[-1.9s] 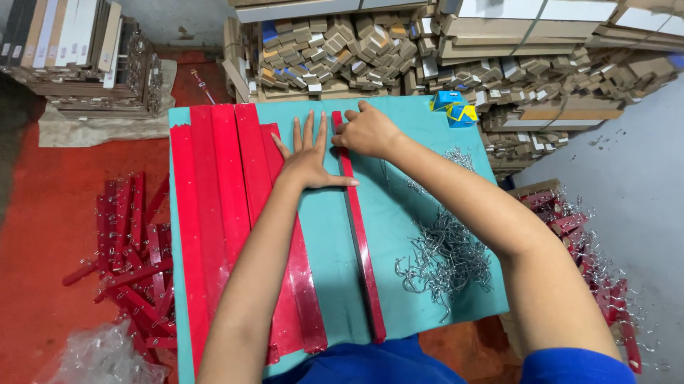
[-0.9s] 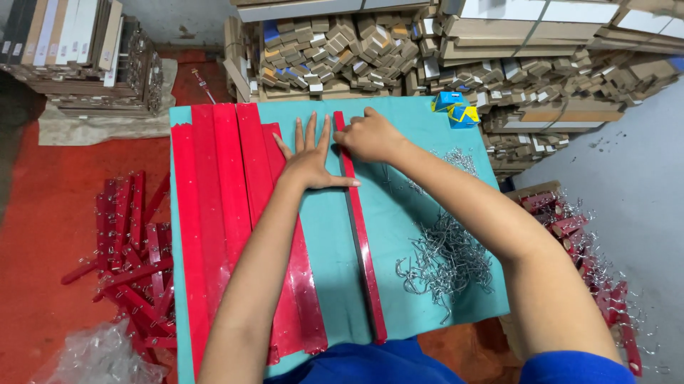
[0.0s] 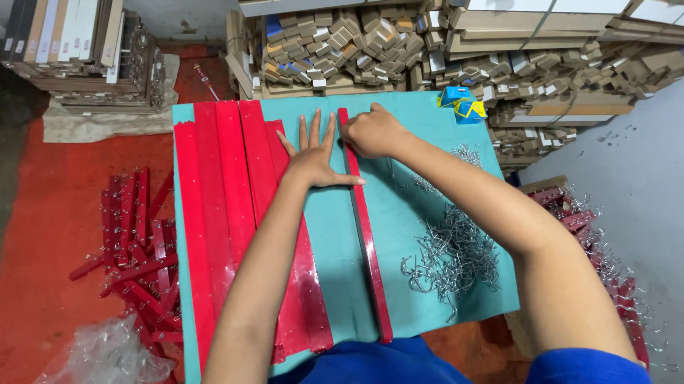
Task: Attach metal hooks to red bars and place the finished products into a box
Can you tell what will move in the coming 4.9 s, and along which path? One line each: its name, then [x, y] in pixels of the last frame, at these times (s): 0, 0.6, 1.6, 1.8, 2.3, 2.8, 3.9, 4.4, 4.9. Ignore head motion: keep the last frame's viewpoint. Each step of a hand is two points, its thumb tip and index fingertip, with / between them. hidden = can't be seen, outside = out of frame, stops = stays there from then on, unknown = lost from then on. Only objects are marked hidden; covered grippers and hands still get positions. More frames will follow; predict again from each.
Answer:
long red bar: [362, 220] [361, 220] [356, 182] stops
small metal screw eye: hidden hidden hidden hidden [418, 181] [391, 229] [368, 238] stops
left hand: [364, 187]/[332, 115] [363, 187]/[331, 116] [361, 184]/[343, 115] [359, 189]/[348, 122] [358, 196]/[349, 121] [361, 195]/[355, 123] stops
right hand: [351, 139]/[355, 141] [353, 134]/[347, 138] [344, 98]/[346, 105] [388, 118]/[390, 124] [421, 186]/[422, 181] [393, 230]/[392, 228] [371, 240]/[372, 237] [373, 238]/[378, 249] [369, 250]/[367, 230]

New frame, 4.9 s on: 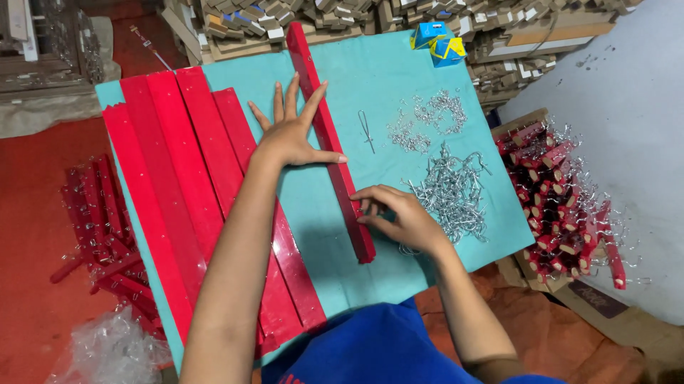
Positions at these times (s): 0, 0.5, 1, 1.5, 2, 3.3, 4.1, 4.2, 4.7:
right hand: [358, 221]/[353, 200] [351, 214]/[363, 217] [357, 226]/[360, 214] [345, 217]/[355, 220] [350, 217]/[351, 214] [351, 218]/[348, 206] [346, 216]/[353, 211] [343, 214]/[357, 216] [350, 216]/[351, 216]

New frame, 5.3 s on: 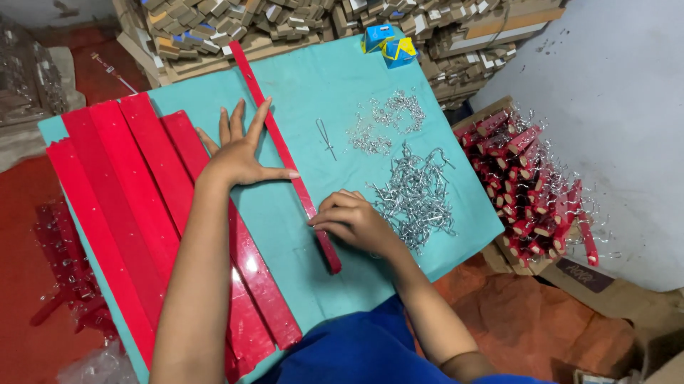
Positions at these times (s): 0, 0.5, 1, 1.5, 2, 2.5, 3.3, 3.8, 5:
left hand: [297, 182]/[270, 99] [296, 183]/[266, 100] [296, 182]/[267, 100] [297, 182]/[269, 100] [295, 183]/[266, 101] [293, 190]/[275, 112] [291, 192]/[276, 114] [293, 187]/[273, 113] [295, 187]/[266, 109]
right hand: [313, 226]/[311, 223] [311, 231]/[318, 228] [309, 224]/[322, 226] [313, 230]/[313, 229] [309, 223]/[321, 230] [308, 239]/[305, 232] [306, 234]/[299, 225] [377, 163]/[380, 146] [281, 94]/[284, 94]

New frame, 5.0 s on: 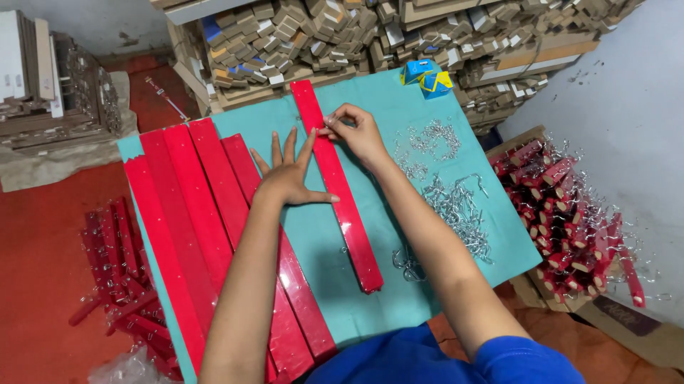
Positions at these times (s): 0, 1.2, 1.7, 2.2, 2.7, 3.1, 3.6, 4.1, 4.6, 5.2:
silver metal hook: [332, 124] [326, 116] [322, 115] [327, 111] [323, 114] [345, 160] [341, 161] [333, 164] [333, 164] [331, 169]
left hand: [336, 205]/[313, 132] [337, 202]/[307, 127] [337, 203]/[308, 127] [339, 204]/[310, 127] [338, 205]/[310, 128] [338, 204]/[310, 128] [338, 203]/[311, 128] [337, 204]/[311, 129] [338, 206]/[310, 130] [336, 181]/[311, 129]
right hand: [326, 119]/[329, 118] [318, 118]/[322, 118] [315, 117]/[316, 117] [324, 121]/[326, 116] [319, 123]/[328, 117] [340, 165]/[347, 163] [340, 165]/[349, 166] [334, 169]/[335, 166] [330, 170]/[337, 167] [360, 167]/[369, 166]

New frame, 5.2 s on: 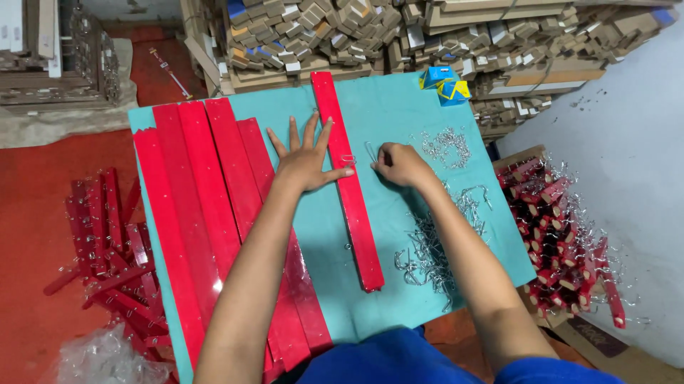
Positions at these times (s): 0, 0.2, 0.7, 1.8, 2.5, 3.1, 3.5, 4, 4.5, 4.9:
long red bar: [347, 179] [345, 181] [344, 180] [346, 178] [345, 179] [346, 181] [345, 194] stops
thin looped wire tool: [372, 155] [365, 126] [346, 101] [342, 108] [335, 106] [402, 126] [404, 162] stops
silver metal hook: hidden hidden hidden hidden hidden hidden [441, 184] [456, 171] [462, 171] [454, 168]
left hand: [349, 175]/[329, 120] [348, 180]/[328, 122] [344, 179]/[327, 121] [345, 178]/[328, 119] [345, 178]/[326, 122] [345, 185]/[330, 126] [340, 201]/[324, 141] stops
right hand: [372, 164]/[380, 163] [361, 130]/[363, 130] [334, 105]/[336, 109] [332, 108]/[336, 115] [326, 111]/[333, 120] [391, 129]/[400, 139] [439, 181]/[443, 182] [462, 166]/[463, 169] [464, 168]/[470, 171] [452, 175]/[459, 173]

